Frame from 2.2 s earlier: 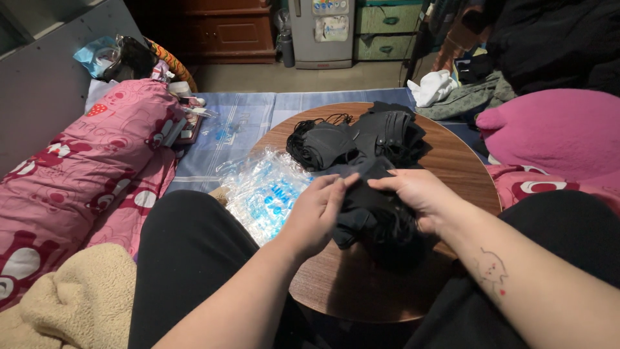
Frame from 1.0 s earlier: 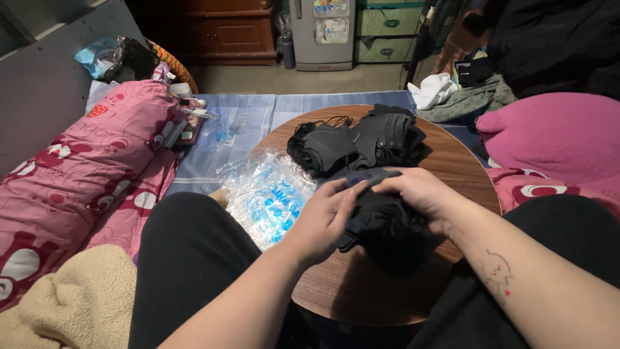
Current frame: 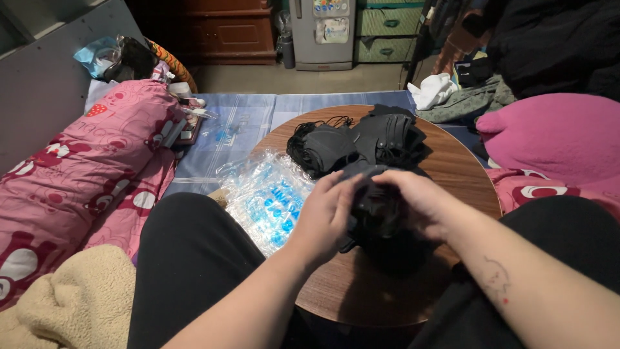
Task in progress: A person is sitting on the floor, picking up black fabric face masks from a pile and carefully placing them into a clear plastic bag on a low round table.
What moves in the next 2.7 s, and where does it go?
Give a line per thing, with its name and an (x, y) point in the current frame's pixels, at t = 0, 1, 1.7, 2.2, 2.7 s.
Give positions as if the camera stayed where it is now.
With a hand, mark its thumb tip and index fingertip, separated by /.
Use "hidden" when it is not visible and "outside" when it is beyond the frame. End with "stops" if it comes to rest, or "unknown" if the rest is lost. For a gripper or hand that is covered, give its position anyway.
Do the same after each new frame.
clear plastic bag of black masks: (370, 197) (360, 187) (406, 179) (343, 148) (366, 157)
left hand: (351, 190)/(364, 174) (411, 223)/(421, 193) (313, 166)/(359, 181) (314, 169)/(319, 169) (343, 166)/(341, 165)
right hand: (375, 178)/(379, 182) (389, 180)/(376, 176) (424, 163)/(404, 142) (416, 180)/(412, 152) (386, 169)/(388, 163)

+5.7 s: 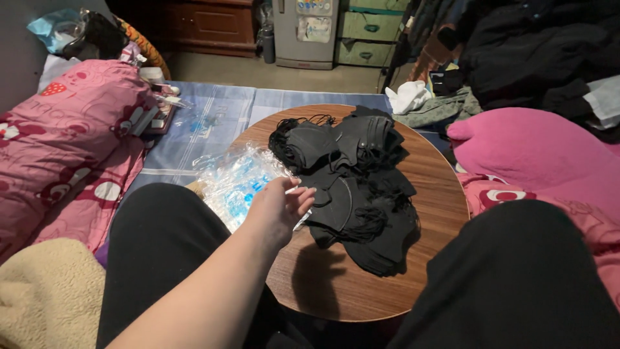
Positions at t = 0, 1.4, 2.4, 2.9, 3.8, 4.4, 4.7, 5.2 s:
small stack of black face masks: (334, 206) (326, 219) (336, 211) (335, 218) (337, 209) (340, 210) (301, 198) (293, 192)
left hand: (291, 180)/(295, 184) (315, 225)/(319, 231) (312, 219)/(316, 223) (319, 192)/(326, 208) (314, 186)/(313, 197) (334, 183)/(336, 200) (289, 179)/(299, 189) (283, 173)/(290, 188)

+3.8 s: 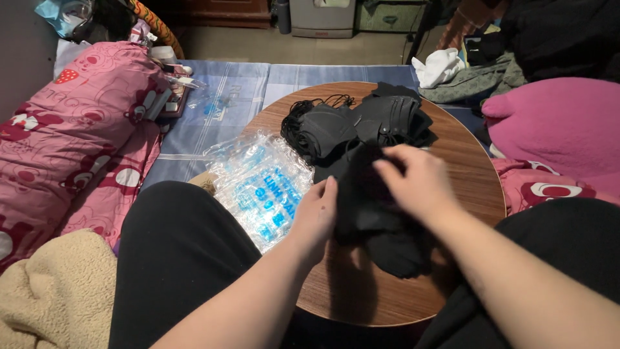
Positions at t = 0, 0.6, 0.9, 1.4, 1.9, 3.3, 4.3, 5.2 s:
small stack of black face masks: (358, 199) (362, 200) (320, 186) (311, 180) (307, 180) (339, 184) (305, 171) (304, 172)
black fabric face mask: hidden hidden (375, 197) (363, 193) (365, 208) (358, 190) hidden hidden
left hand: (333, 174)/(333, 183) (357, 171)/(357, 187) (306, 166)/(317, 175) (299, 159)/(307, 174) (296, 161)/(306, 172) (333, 162)/(351, 173) (290, 161)/(303, 168) (288, 164)/(301, 172)
right hand: (383, 166)/(386, 160) (367, 177)/(366, 174) (375, 195)/(385, 175) (366, 219)/(374, 181) (367, 216)/(385, 195) (353, 177)/(361, 169) (371, 207)/(392, 172) (368, 199)/(378, 191)

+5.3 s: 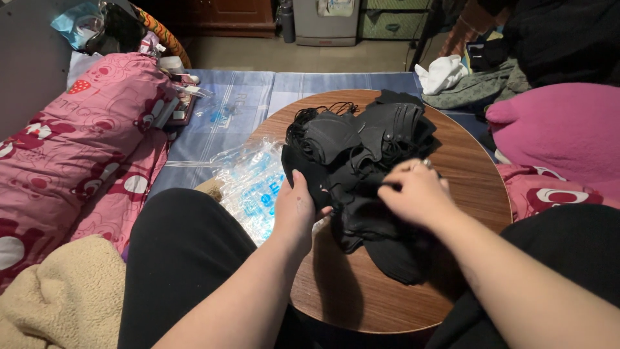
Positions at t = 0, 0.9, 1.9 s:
small stack of black face masks: (307, 176) (346, 188) (349, 202)
black fabric face mask: (370, 199) (359, 191) hidden
left hand: (293, 169)/(305, 175) (345, 174)/(357, 186) (348, 180)/(354, 193)
right hand: (381, 190)/(383, 187) (356, 203)/(359, 195) (359, 182)/(359, 159)

